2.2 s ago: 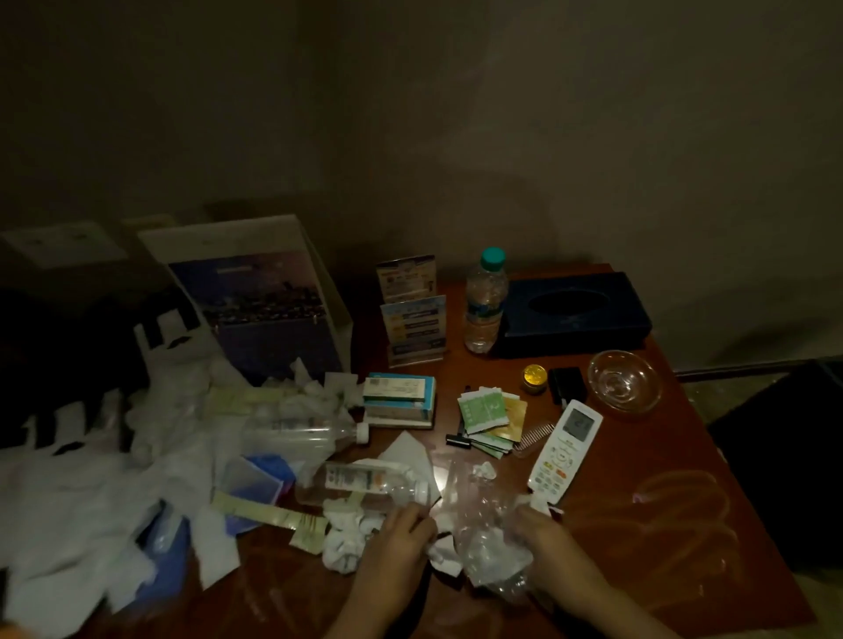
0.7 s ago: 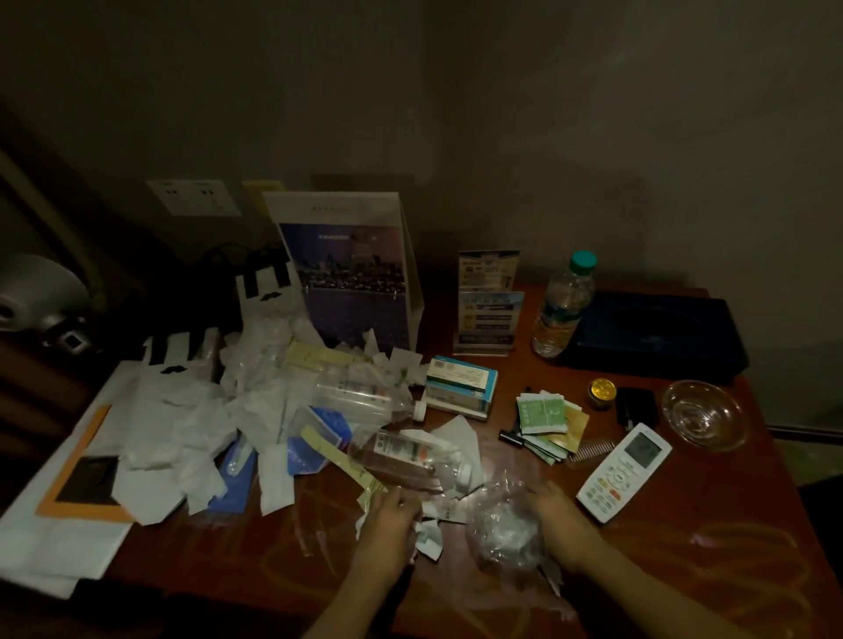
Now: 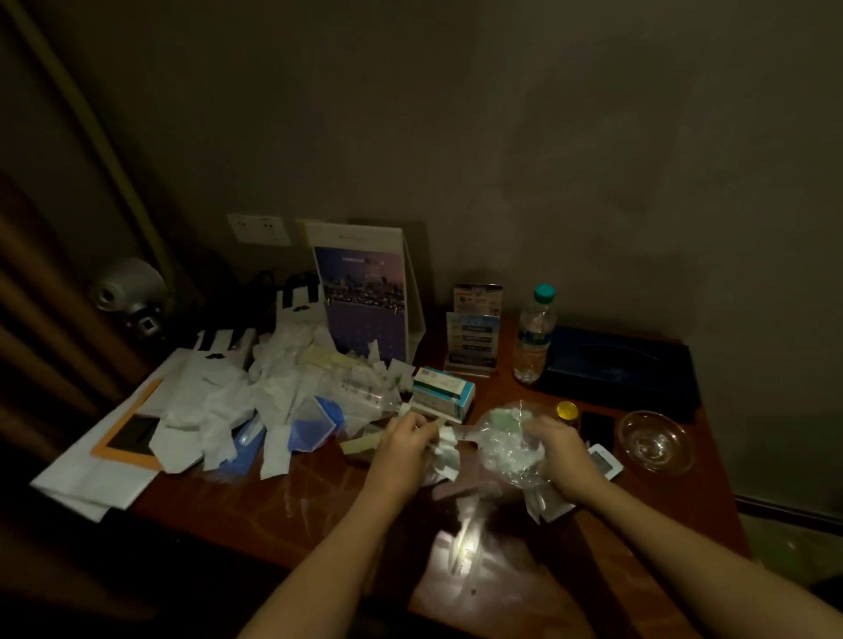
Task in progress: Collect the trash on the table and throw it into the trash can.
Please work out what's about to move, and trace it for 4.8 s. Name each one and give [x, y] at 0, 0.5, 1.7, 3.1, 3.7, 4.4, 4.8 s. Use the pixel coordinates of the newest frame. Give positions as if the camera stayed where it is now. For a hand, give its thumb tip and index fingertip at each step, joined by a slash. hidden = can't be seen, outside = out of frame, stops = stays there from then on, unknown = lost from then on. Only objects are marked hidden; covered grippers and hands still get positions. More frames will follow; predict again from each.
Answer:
crumpled clear plastic bag with tissue: [511, 451] [614, 474] outside outside outside stops
crumpled tissue with paper strip: [432, 449] [516, 454] outside outside outside outside outside
left hand: [430, 445]/[437, 430] [501, 459]/[508, 446] outside outside outside outside outside
right hand: [543, 464]/[531, 453] [637, 509]/[628, 488] outside outside outside outside outside

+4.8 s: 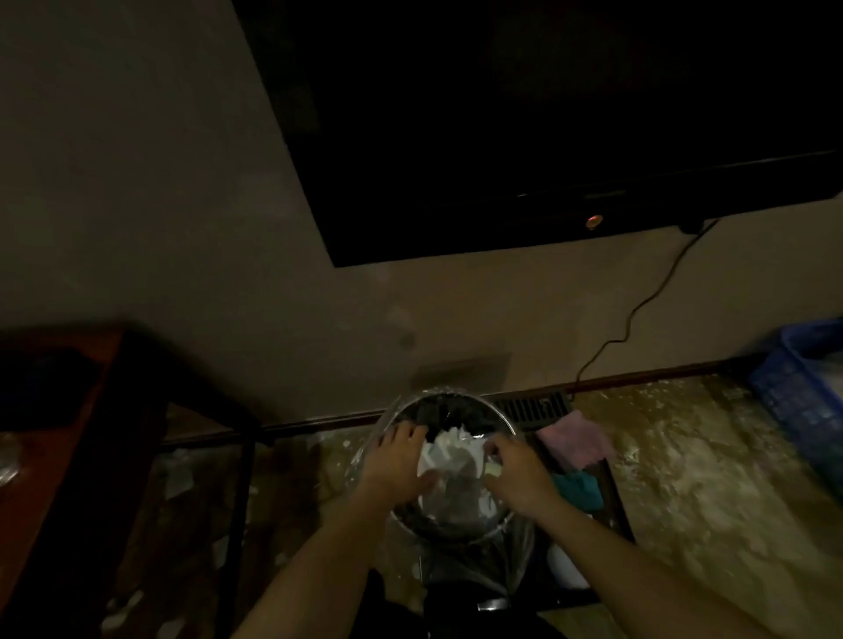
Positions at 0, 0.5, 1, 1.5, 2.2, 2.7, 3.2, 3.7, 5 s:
left hand: [439, 468]/[426, 421] [293, 551]/[269, 512] outside outside outside outside outside outside outside
right hand: [476, 476]/[480, 453] [377, 508]/[379, 482] outside outside outside outside outside outside outside

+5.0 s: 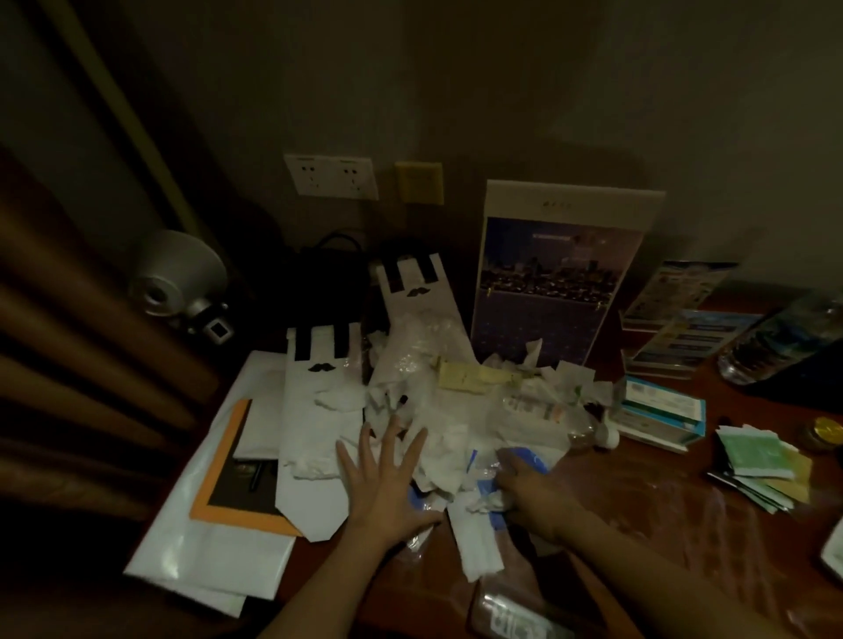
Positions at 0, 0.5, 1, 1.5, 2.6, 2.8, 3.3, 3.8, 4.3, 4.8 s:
large bunch of white tissues: [490, 498] [457, 509] [479, 497] [581, 504] [529, 503] [513, 483] [536, 412] [553, 436] [611, 432] [704, 446]
small wad of white tissues: [382, 435] [382, 473] [391, 495] [432, 486] [474, 472] [455, 470] [465, 413] [494, 450] [537, 470] [572, 484]
folded blue plastic wrapper: [516, 472] [538, 491] [564, 514] [596, 543] [562, 523] [548, 505] [559, 444] hidden hidden hidden
long yellow paper wrapper: [477, 378] [477, 378] [477, 378] [477, 378] [477, 378] [432, 446] [474, 389] [443, 397] stops
left hand: [451, 519]/[420, 438] [437, 527]/[395, 441] [436, 562]/[395, 471] [495, 538]/[469, 477] [480, 487]/[474, 450] [457, 480]/[452, 445] [468, 411]/[469, 397] [515, 450]/[490, 437] [530, 461]/[524, 444] [563, 474]/[569, 448]
right hand: [500, 504]/[489, 470] [478, 498]/[428, 451] [498, 502]/[486, 479] [599, 525]/[601, 509] [560, 507]/[545, 434] [545, 483]/[543, 447] [566, 422]/[568, 394] [594, 459]/[603, 453] [667, 469]/[671, 438] [770, 500]/[770, 466]

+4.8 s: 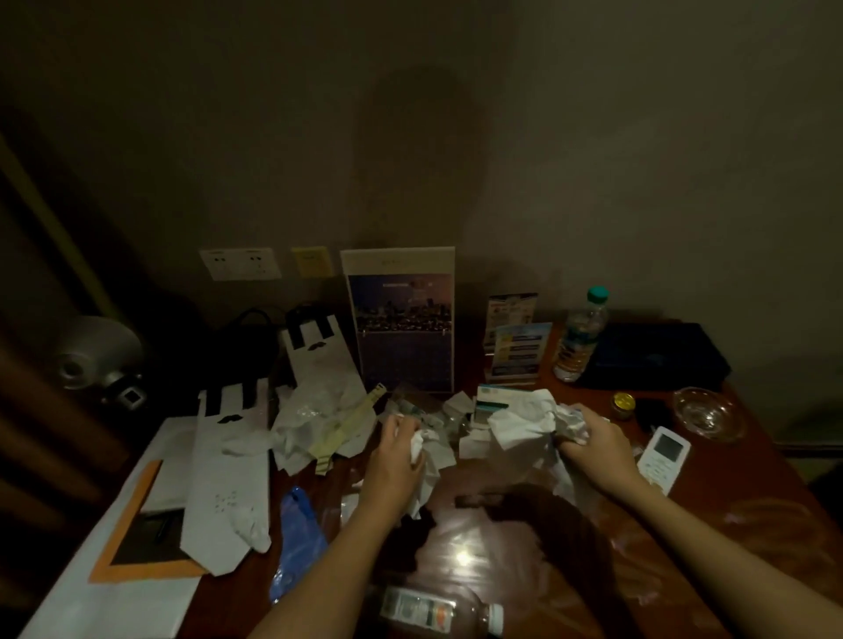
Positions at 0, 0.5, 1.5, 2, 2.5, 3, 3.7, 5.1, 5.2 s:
large bunch of white tissues: [535, 422] [634, 509] outside outside outside outside outside outside outside
small wad of white tissues: [421, 455] [513, 476] outside outside outside outside outside outside outside
left hand: [420, 452]/[422, 431] [514, 484]/[515, 464] outside outside outside outside outside outside outside
right hand: [555, 440]/[554, 417] [652, 517]/[657, 492] outside outside outside outside outside outside outside

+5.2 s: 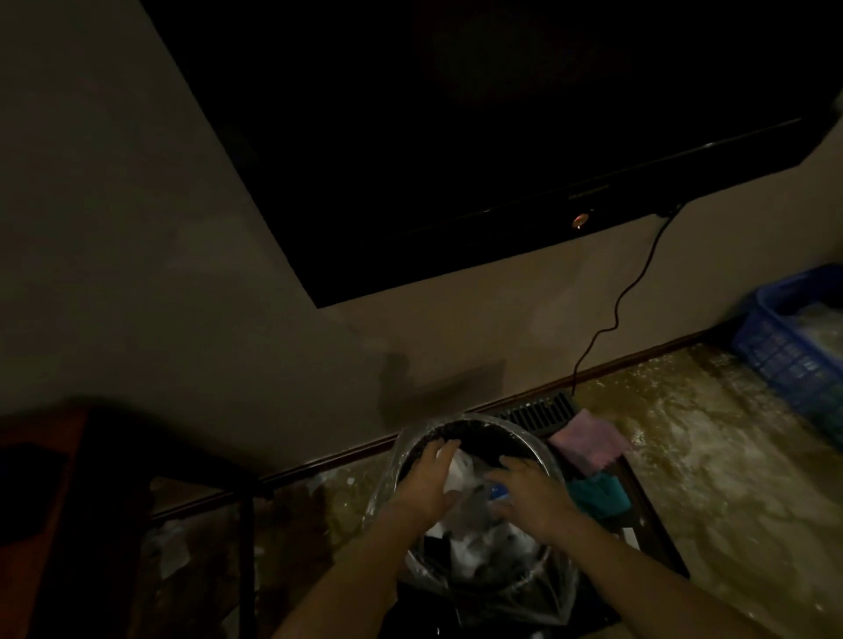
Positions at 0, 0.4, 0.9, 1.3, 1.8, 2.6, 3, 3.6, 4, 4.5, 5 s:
left hand: [459, 490]/[457, 436] [427, 540]/[417, 486] outside outside outside unknown
right hand: [486, 501]/[478, 468] [473, 535]/[465, 493] outside outside outside outside outside outside outside outside outside

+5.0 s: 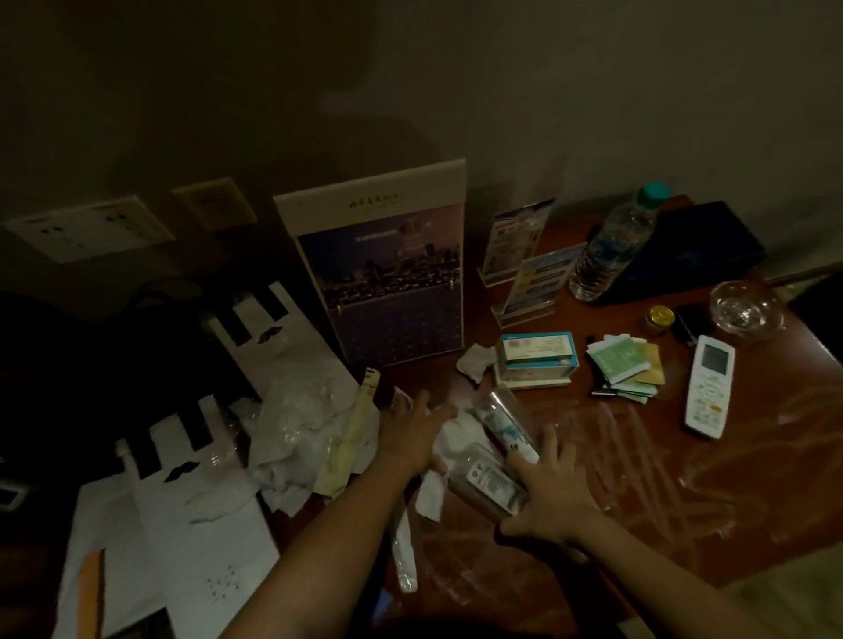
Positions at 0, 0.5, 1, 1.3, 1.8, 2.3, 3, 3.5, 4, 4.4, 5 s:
empty clear bottle with white and orange label: [494, 489] [492, 485] [483, 490] [485, 491] [481, 490] [481, 492] [481, 488] [495, 503] [576, 531] [774, 629] outside
empty clear bottle with white and teal label: [508, 426] [505, 425] [497, 426] [504, 426] [498, 424] [495, 429] [493, 428] [491, 438] [568, 437] [753, 518] outside
long blue plastic wrapper: [379, 603] [379, 603] [379, 603] [320, 595] outside [359, 581] [341, 567] [394, 621] outside outside outside
white tissue sheet: [454, 435] [428, 431] [417, 478] [415, 542] [430, 556] [451, 525] [410, 498] [423, 498] [485, 537] [670, 620] outside
long yellow paper wrapper: [349, 435] [355, 420] [400, 444] [395, 480] [394, 476] [425, 437] [386, 431] [390, 445] [452, 479] [647, 555] outside
left hand: [444, 467]/[453, 407] [414, 450]/[406, 434] [410, 496]/[400, 489] [428, 571]/[401, 488] [412, 590]/[413, 532] [445, 497]/[431, 473] [390, 499]/[392, 481] [401, 510]/[397, 481] [464, 555]/[462, 522] [676, 619]/[656, 605] outside
right hand: [497, 534]/[505, 466] [491, 532]/[500, 458] [484, 540]/[495, 462] [488, 539]/[499, 462] [484, 542]/[494, 463] [477, 535]/[495, 460] [491, 538]/[494, 460] [510, 555]/[503, 474] [607, 599]/[588, 497] outside/[809, 600] outside

